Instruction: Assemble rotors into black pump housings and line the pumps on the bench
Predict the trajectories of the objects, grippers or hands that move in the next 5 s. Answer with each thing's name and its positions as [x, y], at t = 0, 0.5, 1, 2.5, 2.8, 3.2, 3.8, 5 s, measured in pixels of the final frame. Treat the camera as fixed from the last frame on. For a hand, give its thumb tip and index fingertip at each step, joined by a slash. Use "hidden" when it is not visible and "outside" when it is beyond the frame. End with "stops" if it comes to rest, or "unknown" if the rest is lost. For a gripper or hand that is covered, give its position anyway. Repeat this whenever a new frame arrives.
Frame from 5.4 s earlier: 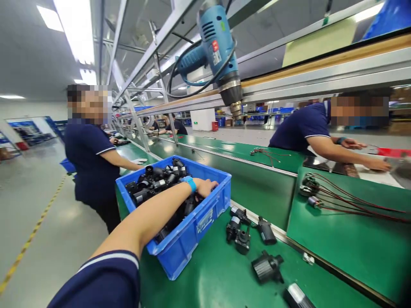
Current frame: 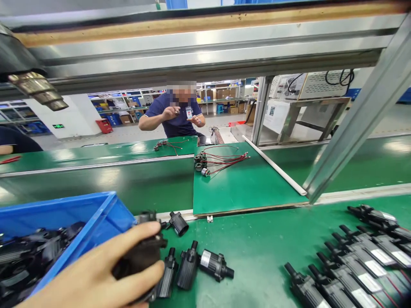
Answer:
black pump housing with white label: [215, 265] [215, 265] [215, 265] [215, 265] [215, 265] [215, 265] [225, 280] [217, 302]
three black pumps with red wires: [324, 291] [324, 291] [324, 291] [304, 286] [302, 288] [318, 306] [319, 286] [319, 286]
row of black pumps with red wires: [369, 252] [369, 252] [369, 252] [395, 261] [370, 247] [376, 260] [378, 256] [378, 256]

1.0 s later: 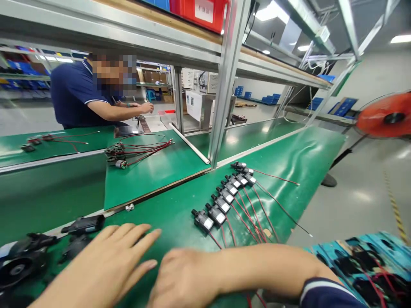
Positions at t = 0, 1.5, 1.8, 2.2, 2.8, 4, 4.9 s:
black pump housing with white label: [131, 242] [131, 242] [131, 242] [131, 242] [144, 248] [127, 267] [144, 272]
rotor with green board and red wires: hidden hidden hidden hidden hidden [131, 176] [144, 261]
three black pumps with red wires: [213, 214] [203, 220] [202, 221] [204, 225] [204, 214] stops
left hand: [150, 258]/[158, 236] [198, 232]/[203, 215] [197, 233]/[203, 215] [196, 244]/[204, 220] [139, 260]/[142, 238] [141, 267]/[141, 249] [152, 276]/[138, 245]
right hand: outside [227, 208]/[231, 189] [226, 201]/[233, 185] [238, 179]/[236, 173] [142, 250]/[136, 225] [129, 183]/[126, 173] [136, 293]/[145, 250]

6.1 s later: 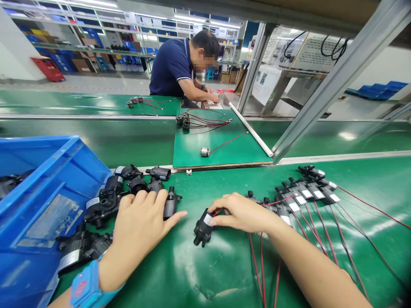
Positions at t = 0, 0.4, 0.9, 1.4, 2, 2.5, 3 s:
black pump housing with white label: [205, 227] [204, 242] stops
black ribbed pump housing: [170, 205] [182, 207] [189, 212] [188, 216] [189, 213] [183, 216] [196, 223]
rotor with green board and red wires: [205, 152] [205, 152] [188, 190] [189, 209] [187, 210] [179, 212] hidden
left hand: [184, 211]/[165, 198] [184, 212]/[182, 198] [193, 219]/[186, 196] [193, 220]/[183, 192] [192, 218]/[181, 196] [182, 221]/[192, 216] [201, 220]/[196, 208]
right hand: [210, 226]/[206, 217] [209, 168]/[210, 152] [193, 194]/[187, 183] [188, 224]/[195, 202] [186, 239]/[183, 200] [183, 228]/[181, 208] [212, 225]/[202, 195]

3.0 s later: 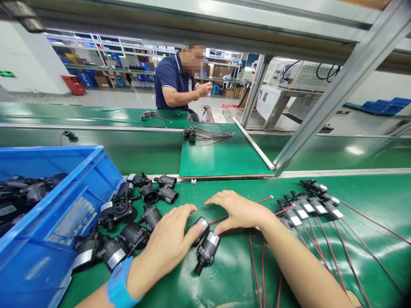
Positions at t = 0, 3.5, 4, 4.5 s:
black ribbed pump housing: [198, 231] hidden hidden [232, 224]
right hand: [214, 233]/[205, 203] outside unknown

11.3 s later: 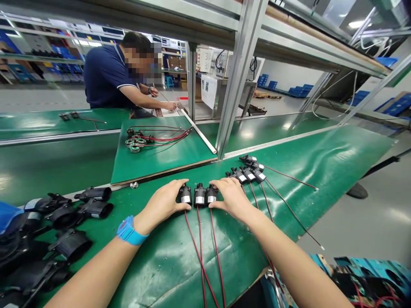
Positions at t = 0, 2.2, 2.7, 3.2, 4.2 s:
three black pumps with red wires: [200, 196] outside outside outside outside
left hand: [189, 205]/[190, 181] outside outside outside unknown
right hand: [210, 206]/[211, 184] outside unknown

